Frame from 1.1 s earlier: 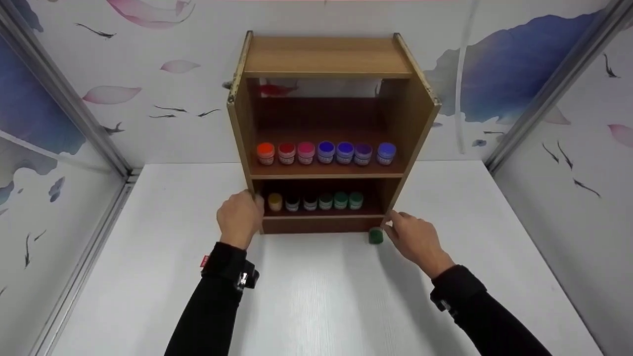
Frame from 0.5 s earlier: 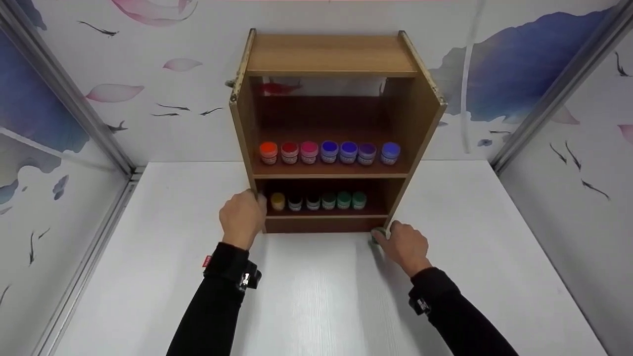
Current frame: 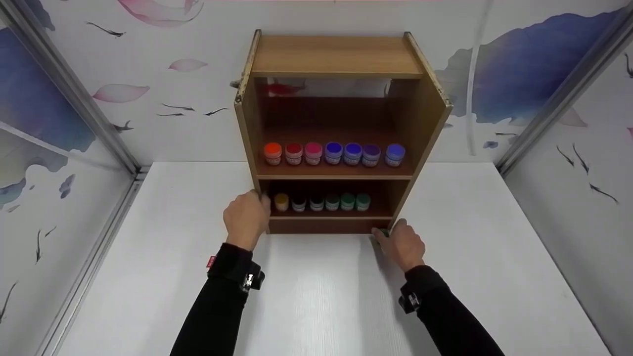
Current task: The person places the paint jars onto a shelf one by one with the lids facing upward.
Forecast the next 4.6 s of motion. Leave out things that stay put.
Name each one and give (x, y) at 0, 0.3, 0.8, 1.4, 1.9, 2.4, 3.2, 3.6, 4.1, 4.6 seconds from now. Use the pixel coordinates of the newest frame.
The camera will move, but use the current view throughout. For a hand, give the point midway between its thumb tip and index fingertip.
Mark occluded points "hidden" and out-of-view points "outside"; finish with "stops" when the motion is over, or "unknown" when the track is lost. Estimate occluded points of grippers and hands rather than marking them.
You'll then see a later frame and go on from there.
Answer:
small paint jar with dark green lid: (382, 236) (382, 237) (383, 243) (388, 247) (389, 247) (386, 245) (390, 246) stops
right hand: (387, 234) (388, 238) (385, 249) (390, 246) (391, 247) (388, 248) (397, 245) stops

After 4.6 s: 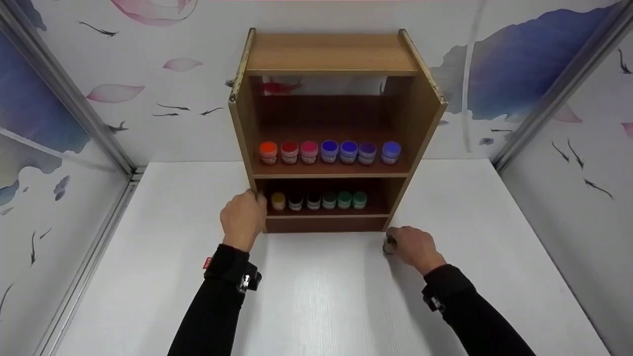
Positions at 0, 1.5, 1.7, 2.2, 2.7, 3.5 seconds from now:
small paint jar with dark green lid: (390, 244) (377, 204) (375, 200) stops
right hand: (392, 243) (387, 204) (389, 205) (381, 205) (380, 207) (379, 199)

